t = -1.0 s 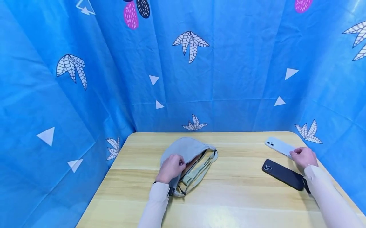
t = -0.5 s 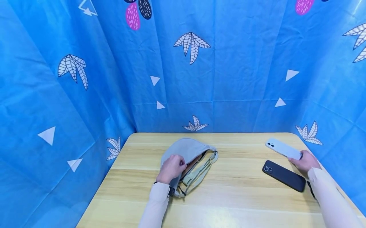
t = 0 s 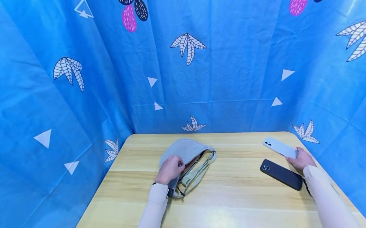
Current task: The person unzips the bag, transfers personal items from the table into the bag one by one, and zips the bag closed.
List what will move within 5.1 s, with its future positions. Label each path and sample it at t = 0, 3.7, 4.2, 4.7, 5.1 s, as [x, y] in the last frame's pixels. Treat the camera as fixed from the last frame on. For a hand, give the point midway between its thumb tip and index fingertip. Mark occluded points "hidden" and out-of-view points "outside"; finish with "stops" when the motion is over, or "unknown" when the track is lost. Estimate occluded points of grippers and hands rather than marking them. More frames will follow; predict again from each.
light blue phone: [280, 148] hidden [284, 155] [279, 154] [275, 155]

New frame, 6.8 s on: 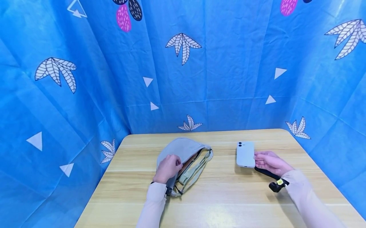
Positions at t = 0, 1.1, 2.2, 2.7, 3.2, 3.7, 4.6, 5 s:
light blue phone: [245, 155] [232, 160] [214, 167] [207, 169] [201, 170] [199, 169] [193, 167] [191, 166]
right hand: [250, 157] [237, 162] [219, 169] [212, 172] [207, 172] [204, 170] [198, 169] [196, 168]

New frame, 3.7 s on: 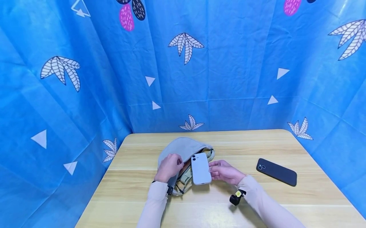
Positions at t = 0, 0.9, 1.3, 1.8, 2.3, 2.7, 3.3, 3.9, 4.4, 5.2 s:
light blue phone: [201, 168] [195, 167] [192, 165] [191, 164] [190, 163] [189, 163] [187, 162] hidden hidden hidden
right hand: [205, 170] [200, 169] [198, 168] [193, 166] [190, 166] [189, 166] [184, 165] stops

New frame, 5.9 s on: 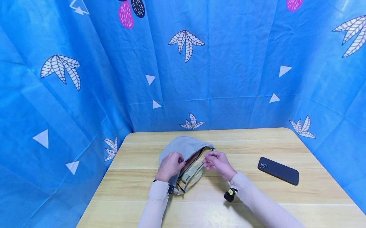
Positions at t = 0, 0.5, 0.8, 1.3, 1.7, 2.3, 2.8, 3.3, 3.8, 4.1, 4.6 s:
black phone: [278, 171] [278, 171] [278, 171] [278, 171] [278, 171] [275, 170] [276, 171] [277, 171] [279, 175] [281, 177] [282, 179]
right hand: [203, 157] [220, 155] [231, 157] [250, 157] [259, 160] [267, 165] [272, 168] [274, 170] [276, 173] [277, 176] [277, 178]

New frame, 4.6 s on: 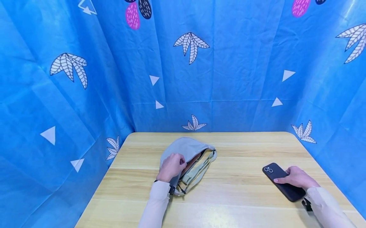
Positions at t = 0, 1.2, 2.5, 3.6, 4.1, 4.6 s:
black phone: [284, 182] [279, 186] [277, 181] [265, 176] [260, 175] [253, 173]
right hand: [279, 181] [283, 183] [283, 179] [273, 176] [268, 174] [260, 172]

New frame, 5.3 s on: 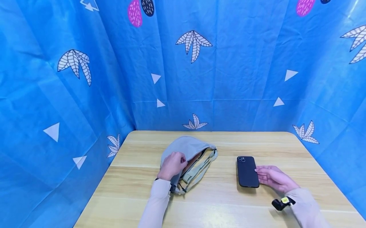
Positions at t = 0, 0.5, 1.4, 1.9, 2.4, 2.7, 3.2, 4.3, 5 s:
black phone: [248, 172] [243, 171] [234, 167] [226, 168] [219, 169] [216, 170] [212, 171] [202, 168] [198, 165]
right hand: [254, 171] [249, 170] [240, 167] [232, 167] [224, 168] [220, 169] [216, 169] [207, 167] [203, 164]

